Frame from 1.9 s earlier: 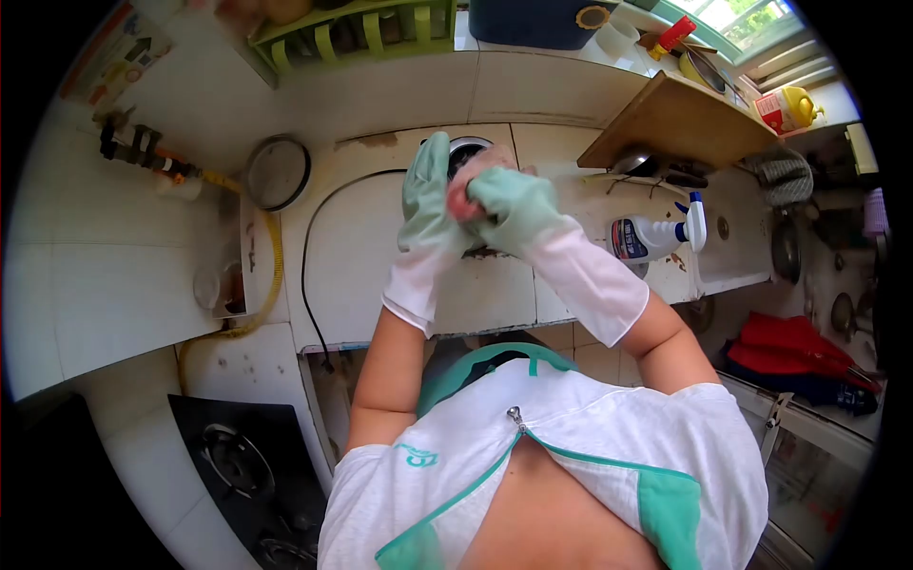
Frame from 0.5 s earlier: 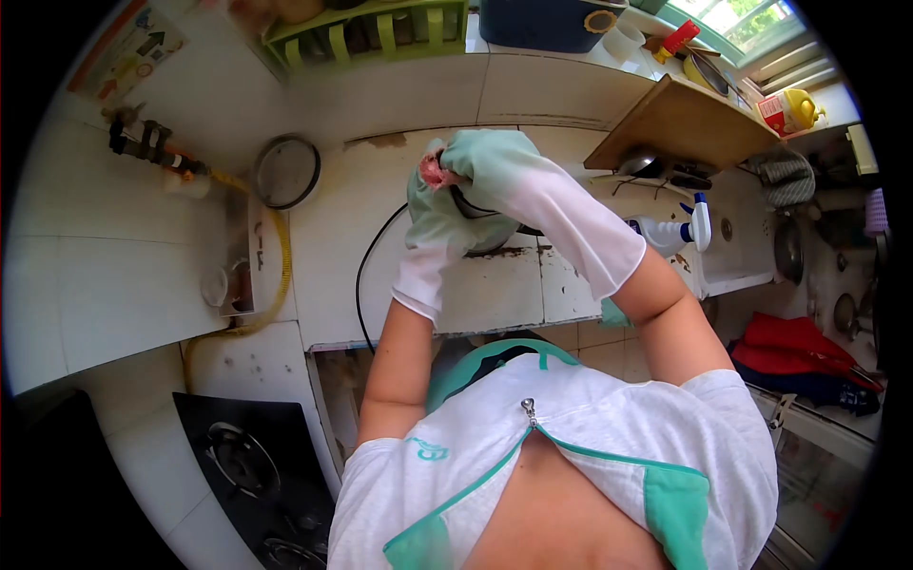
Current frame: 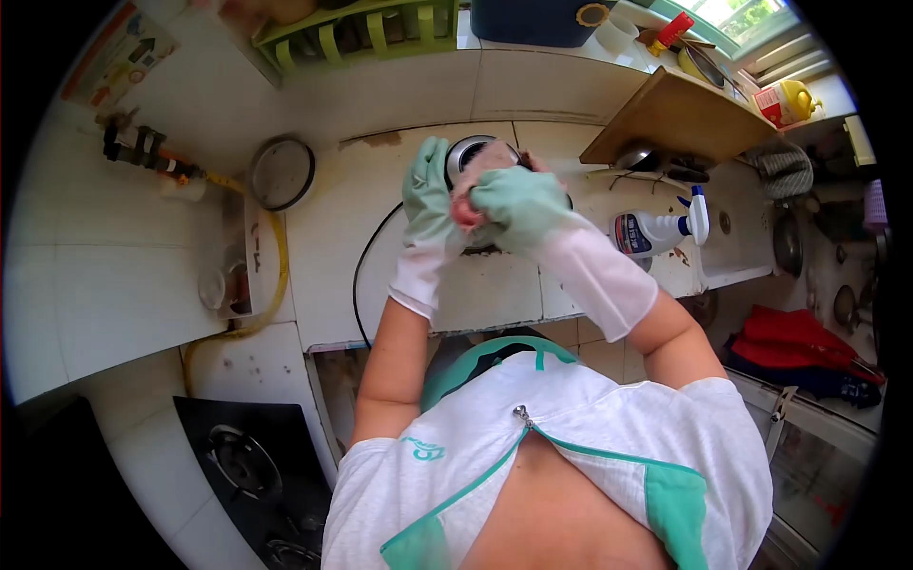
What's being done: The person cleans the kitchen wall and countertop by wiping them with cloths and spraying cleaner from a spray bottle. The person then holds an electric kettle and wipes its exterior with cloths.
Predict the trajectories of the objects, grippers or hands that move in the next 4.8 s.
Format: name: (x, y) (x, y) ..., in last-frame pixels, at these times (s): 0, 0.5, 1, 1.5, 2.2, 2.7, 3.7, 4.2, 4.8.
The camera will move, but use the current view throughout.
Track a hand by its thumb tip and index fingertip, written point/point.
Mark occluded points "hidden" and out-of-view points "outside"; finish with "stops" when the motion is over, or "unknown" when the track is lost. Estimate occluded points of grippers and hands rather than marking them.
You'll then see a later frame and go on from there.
stainless steel electric kettle: (476, 178) (490, 184) (484, 199) (482, 196) (479, 190) (478, 202) (495, 192) (498, 202) (507, 199)
pink cloth: (476, 182) (632, 159) (495, 152) (491, 135) (515, 165) (488, 166) (534, 204) (540, 234) (673, 279)
left hand: (489, 212)/(446, 149) (508, 211)/(435, 151) (497, 212)/(449, 143) (510, 206)/(468, 168) (506, 204)/(457, 157) (494, 206)/(454, 145) (493, 212)/(475, 141) (492, 207)/(457, 143) (508, 189)/(454, 135)
right hand: (496, 221)/(486, 209) (595, 160)/(597, 151) (488, 173)/(486, 165) (485, 167)/(483, 157) (506, 185)/(499, 171) (478, 191)/(479, 177) (508, 196)/(510, 187) (534, 231)/(543, 221) (673, 219)/(674, 177)

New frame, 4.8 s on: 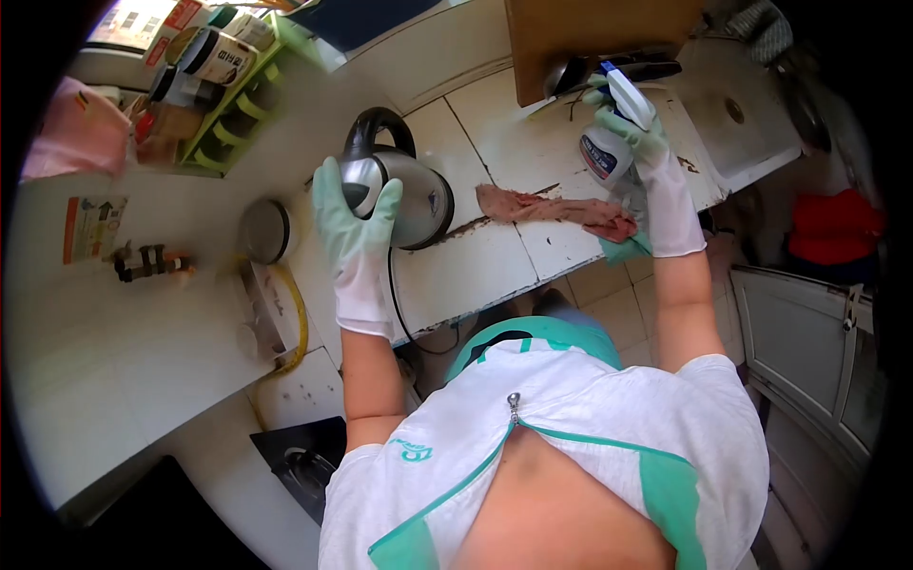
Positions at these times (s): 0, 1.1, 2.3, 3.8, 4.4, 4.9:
stainless steel electric kettle: (404, 194) (380, 196) (390, 194) (399, 192) (380, 188) (385, 181)
pink cloth: (553, 211) (553, 211) (553, 211) (553, 211) (386, 157) (396, 159)
white spray bottle with blue nozzle: (613, 138) (471, 230) (501, 189) (587, 139) stops
left hand: (396, 187)/(331, 164) (351, 181)/(329, 163) (349, 177)/(333, 158) (376, 175)/(339, 155) (366, 168)/(340, 155) (364, 169)/(336, 154)
right hand: (609, 130)/(596, 80) (476, 241)/(443, 234) (484, 191)/(449, 171) (579, 203)/(590, 175) (394, 158)/(385, 148) (397, 154)/(390, 150)

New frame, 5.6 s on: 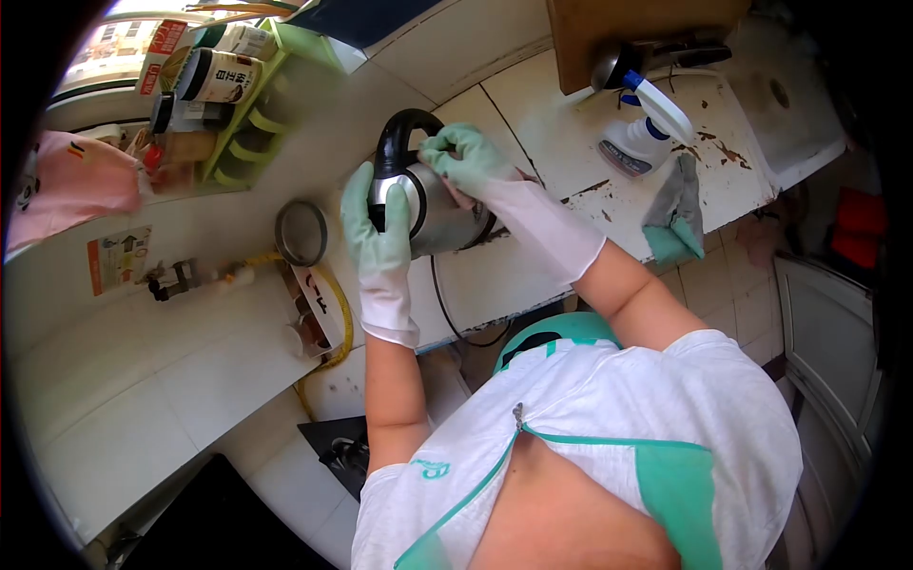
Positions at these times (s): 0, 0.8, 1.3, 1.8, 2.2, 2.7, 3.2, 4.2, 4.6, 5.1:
pink cloth: (456, 188) (446, 183) (508, 194) (513, 215) (512, 201) (466, 197) (487, 171) (494, 214) (451, 214) (490, 186)
right hand: (433, 157)/(434, 162) (431, 178)/(425, 175) (437, 192)/(431, 190) (434, 192)/(430, 190) (435, 155)/(427, 156) (449, 163)/(444, 167) (478, 170)/(468, 158) (487, 189)/(475, 183) (447, 222)/(431, 204) (439, 213)/(427, 206)

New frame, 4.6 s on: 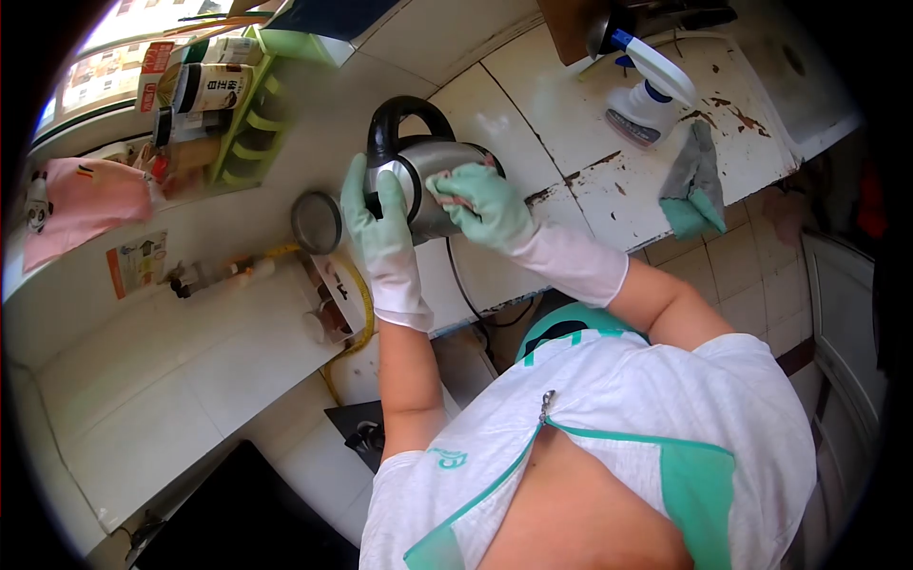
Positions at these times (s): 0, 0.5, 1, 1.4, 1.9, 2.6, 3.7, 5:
pink cloth: (448, 195) (485, 163) (436, 198) (440, 218) (431, 202) (449, 232) (426, 170) (464, 210)
left hand: (386, 176)/(363, 162) (384, 174)/(361, 161) (381, 173)/(362, 159) (376, 171)/(361, 158) (375, 174)/(366, 160) (400, 166)/(365, 157) (393, 158)/(371, 157) (387, 164)/(365, 162)
right hand: (446, 203)/(428, 187) (436, 194)/(422, 188) (435, 210)/(418, 204) (443, 238)/(435, 234) (445, 225)/(434, 225) (460, 228)/(447, 222) (438, 163)/(427, 156) (464, 223)/(450, 218)

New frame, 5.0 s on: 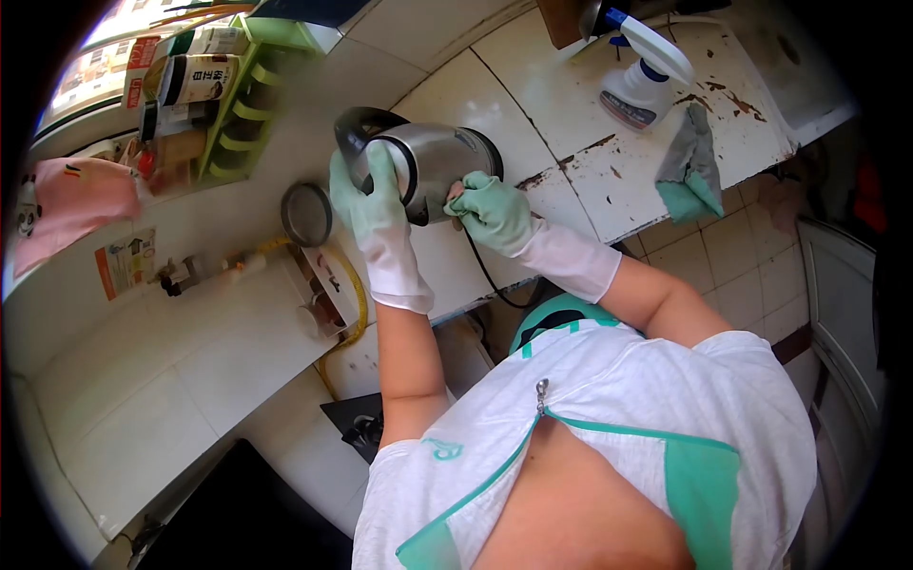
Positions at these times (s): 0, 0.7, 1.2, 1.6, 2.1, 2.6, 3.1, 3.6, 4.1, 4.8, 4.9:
stainless steel electric kettle: (428, 165) (431, 165) (437, 164) (439, 165) (430, 165) (410, 175) (402, 206) (397, 215) (380, 198) (393, 178) (389, 180)
pink cloth: (456, 194) (481, 159) (495, 200) (509, 195) (496, 194) (469, 161) hidden hidden hidden (432, 173) (432, 168)
left hand: (376, 148)/(353, 147) (378, 142)/(351, 147) (377, 140)/(352, 142) (378, 141)/(357, 142) (374, 140)/(354, 143) (369, 180)/(340, 156) (405, 180)/(345, 155) (402, 191)/(342, 162) (401, 190)/(350, 174) (420, 196)/(348, 161) (420, 197)/(344, 164)
right hand: (456, 208)/(442, 203) (480, 167)/(471, 160) (494, 164)/(489, 158) (474, 136)/(466, 132) (474, 141)/(469, 134) (462, 162)/(443, 147) (354, 185)/(356, 183) (371, 203)/(359, 195) (403, 207)/(392, 209) (413, 190)/(380, 194) (415, 184)/(383, 188)

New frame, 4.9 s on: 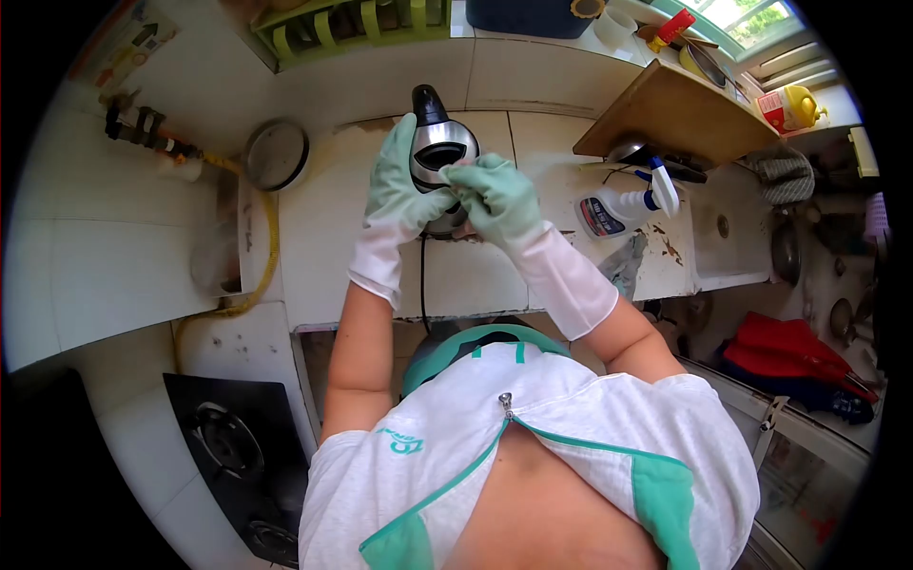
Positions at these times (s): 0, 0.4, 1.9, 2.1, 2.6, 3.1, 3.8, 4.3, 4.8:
stainless steel electric kettle: (442, 162) (446, 166) (445, 175) (444, 173) (444, 167) (452, 174) (434, 172) (429, 175) (436, 164)
pink cloth: (465, 178) (496, 198) (498, 184) (497, 184) (516, 223) (531, 253) stops
gray and green cloth: (625, 264) (625, 264) (625, 264) (625, 264) (625, 264) (625, 264) (449, 160) (391, 128) (482, 124)
left hand: (462, 192)/(409, 124) (465, 192)/(412, 120) (469, 197)/(418, 123) (464, 197)/(412, 124) (464, 191)/(403, 124) (466, 196)/(403, 132) (457, 198)/(398, 138) (451, 210)/(403, 147) (449, 200)/(392, 142)
right hand: (474, 179)/(454, 163) (472, 139)/(455, 127) (454, 143)/(438, 141) (454, 128)/(437, 128) (436, 187)/(422, 176) (574, 254)/(578, 233) (484, 174)/(479, 160) (410, 119)/(401, 112) (520, 98)/(505, 84)

